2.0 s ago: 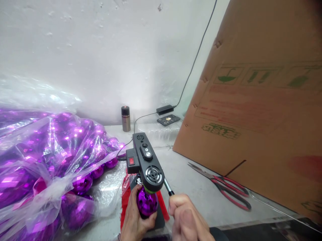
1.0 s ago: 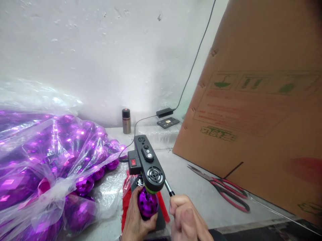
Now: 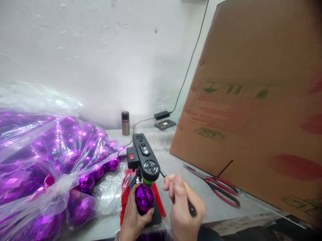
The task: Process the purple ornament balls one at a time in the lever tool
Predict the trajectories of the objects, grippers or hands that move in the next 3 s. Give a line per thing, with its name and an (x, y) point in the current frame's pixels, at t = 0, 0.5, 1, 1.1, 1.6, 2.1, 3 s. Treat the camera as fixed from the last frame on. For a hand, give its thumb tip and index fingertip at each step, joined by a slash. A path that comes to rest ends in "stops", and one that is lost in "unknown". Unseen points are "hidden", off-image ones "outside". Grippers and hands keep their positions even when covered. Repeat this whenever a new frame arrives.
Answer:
purple faceted ornament ball: (113, 163) (113, 163) (114, 161) (114, 161) (121, 169) (135, 196) (142, 196)

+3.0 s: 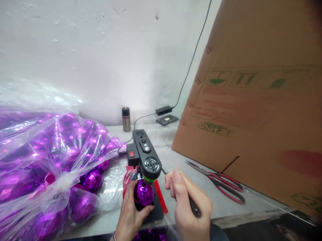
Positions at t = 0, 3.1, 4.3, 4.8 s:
black lever handle of the press tool: (182, 192) (172, 190) (181, 192) (178, 192)
purple faceted ornament ball: (144, 193) (147, 195) (142, 203) hidden
left hand: (146, 203)/(137, 179) (151, 201)/(142, 182) (149, 211)/(135, 187) (114, 203)/(120, 195)
right hand: (173, 172)/(170, 197) (179, 191)/(170, 216) (177, 171)/(170, 200) (176, 179)/(179, 208)

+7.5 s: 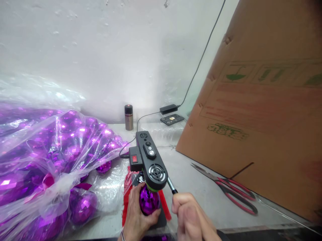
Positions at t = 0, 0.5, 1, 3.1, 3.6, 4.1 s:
black lever handle of the press tool: hidden hidden (179, 200) hidden (191, 208) (192, 211)
purple faceted ornament ball: (104, 166) (104, 166) (104, 166) (103, 168) (116, 176) (140, 197)
left hand: (153, 206)/(143, 184) (151, 206)/(143, 184) (151, 205)/(143, 184) (110, 158)/(101, 157) (113, 169)/(113, 166) (143, 201)/(131, 184)

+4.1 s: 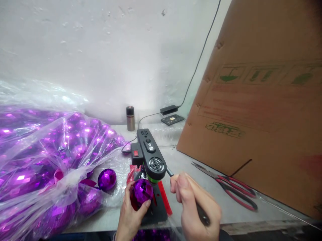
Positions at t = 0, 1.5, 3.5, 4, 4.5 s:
purple faceted ornament ball: (142, 193) (151, 196) (151, 195) (146, 202) hidden
left hand: (145, 198)/(134, 182) (155, 203)/(144, 184) (156, 201)/(145, 183) (153, 212)/(141, 190) (120, 202)/(122, 190)

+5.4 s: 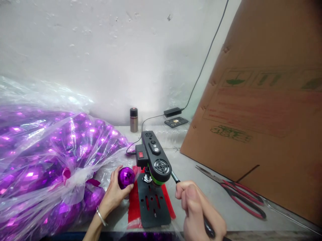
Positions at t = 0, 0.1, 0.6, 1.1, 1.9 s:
purple faceted ornament ball: (126, 178) (123, 176) (123, 182) (145, 198) (150, 197)
left hand: (130, 182)/(123, 167) (128, 177)/(119, 166) (116, 175)/(124, 176) (148, 207)/(138, 183) (153, 207)/(144, 181)
right hand: (188, 184)/(180, 208) (188, 181)/(179, 204) (188, 178)/(181, 207) (186, 176)/(181, 203) (185, 175)/(183, 203)

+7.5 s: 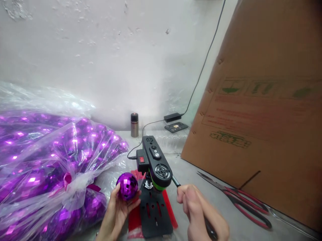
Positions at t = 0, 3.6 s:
purple faceted ornament ball: (127, 187) (140, 200)
left hand: (122, 183)/(128, 181) (139, 200)/(131, 190)
right hand: (189, 184)/(180, 210) (206, 233)/(205, 215)

